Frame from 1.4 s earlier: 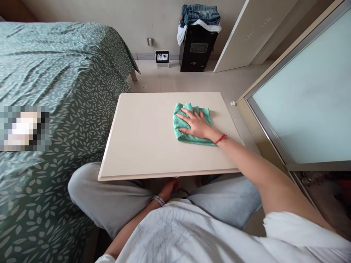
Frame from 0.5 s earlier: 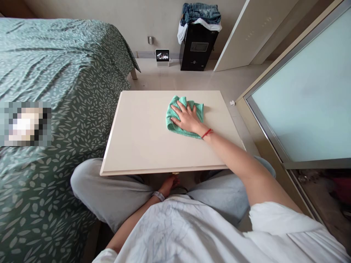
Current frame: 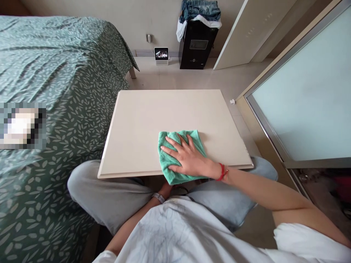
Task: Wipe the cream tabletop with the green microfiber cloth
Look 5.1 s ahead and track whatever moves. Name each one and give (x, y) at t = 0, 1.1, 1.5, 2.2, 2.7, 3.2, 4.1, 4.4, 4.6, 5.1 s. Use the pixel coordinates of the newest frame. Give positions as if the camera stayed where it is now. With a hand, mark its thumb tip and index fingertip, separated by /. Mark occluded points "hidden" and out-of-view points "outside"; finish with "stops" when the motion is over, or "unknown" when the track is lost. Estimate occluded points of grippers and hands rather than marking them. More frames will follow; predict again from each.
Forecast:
green microfiber cloth: (180, 156) (162, 124) (157, 153) (153, 99) (149, 151) (144, 123) (141, 118) (131, 156) (130, 151) (142, 100)
right hand: (166, 167)/(159, 148) (149, 132)/(145, 117) (149, 168)/(136, 152) (140, 103)/(141, 91) (137, 162)/(127, 147) (131, 128)/(127, 115) (128, 124)/(124, 111) (124, 168)/(109, 158) (123, 162)/(108, 156) (127, 96)/(133, 91)

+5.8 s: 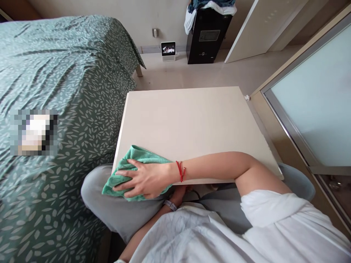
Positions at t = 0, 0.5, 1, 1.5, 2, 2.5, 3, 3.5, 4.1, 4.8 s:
green microfiber cloth: (137, 174) (136, 108) (136, 112) (136, 172) (139, 109) (145, 115) (160, 166) (165, 99) (167, 149) (179, 100)
right hand: (138, 190)/(123, 194) (125, 113)/(121, 106) (123, 119)/(120, 112) (138, 185)/(121, 193) (130, 114)/(122, 107) (137, 123)/(127, 114) (159, 177)/(140, 177) (154, 102)/(150, 92) (162, 159)/(147, 146) (166, 102)/(162, 92)

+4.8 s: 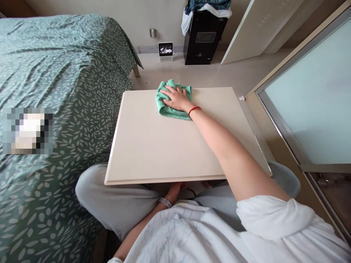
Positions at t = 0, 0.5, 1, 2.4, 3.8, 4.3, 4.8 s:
green microfiber cloth: (174, 100) (175, 114) (187, 150) (194, 155) (194, 160) (187, 102) (189, 107)
right hand: (161, 102)/(157, 92) (164, 119)/(158, 107) (179, 159)/(166, 147) (186, 164)/(171, 152) (189, 170)/(172, 157) (175, 103)/(172, 93) (177, 107)/(175, 96)

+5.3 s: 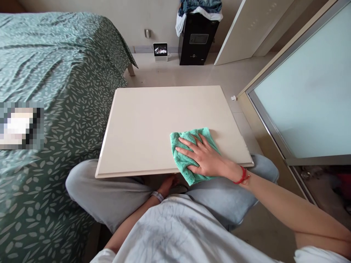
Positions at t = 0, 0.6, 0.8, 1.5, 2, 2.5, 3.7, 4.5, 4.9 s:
green microfiber cloth: (194, 154) (193, 98) (192, 96) (205, 152) (198, 98) (202, 109) (202, 96) (228, 152) (221, 128)
right hand: (185, 165)/(173, 150) (179, 97)/(179, 88) (179, 93)/(179, 86) (195, 159)/(184, 144) (187, 95)/(187, 87) (189, 104)/(189, 96) (189, 89)/(189, 85) (215, 152)/(211, 134) (207, 123)/(206, 112)

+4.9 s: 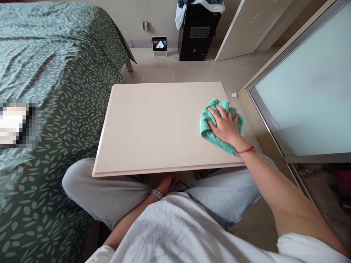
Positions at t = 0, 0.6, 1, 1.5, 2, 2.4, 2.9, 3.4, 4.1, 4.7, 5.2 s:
green microfiber cloth: (220, 126) (209, 92) (220, 128) (230, 143) (214, 94) (213, 94) (228, 139) (221, 128) (209, 95) (214, 144) (206, 124)
right hand: (207, 121)/(206, 109) (197, 83)/(199, 82) (207, 122)/(206, 112) (220, 136)/(220, 124) (206, 87)/(207, 82) (205, 89)/(208, 81) (215, 136)/(213, 118) (206, 123)/(204, 112) (197, 90)/(199, 82) (199, 145)/(195, 129) (188, 126)/(189, 111)

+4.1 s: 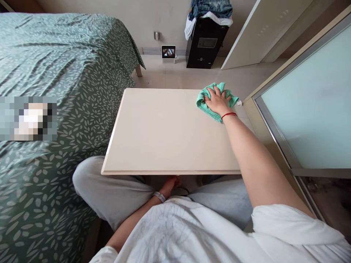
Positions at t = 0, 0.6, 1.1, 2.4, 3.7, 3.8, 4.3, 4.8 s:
green microfiber cloth: (216, 102) (220, 150) (212, 130) (213, 151) (198, 114) (199, 123) (203, 150) (189, 103)
right hand: (204, 96)/(207, 89) (205, 151)/(201, 135) (194, 131)/(195, 116) (197, 153)/(195, 136) (184, 113)/(186, 101) (185, 124)/(185, 110) (186, 154)/(182, 137) (174, 100)/(177, 91)

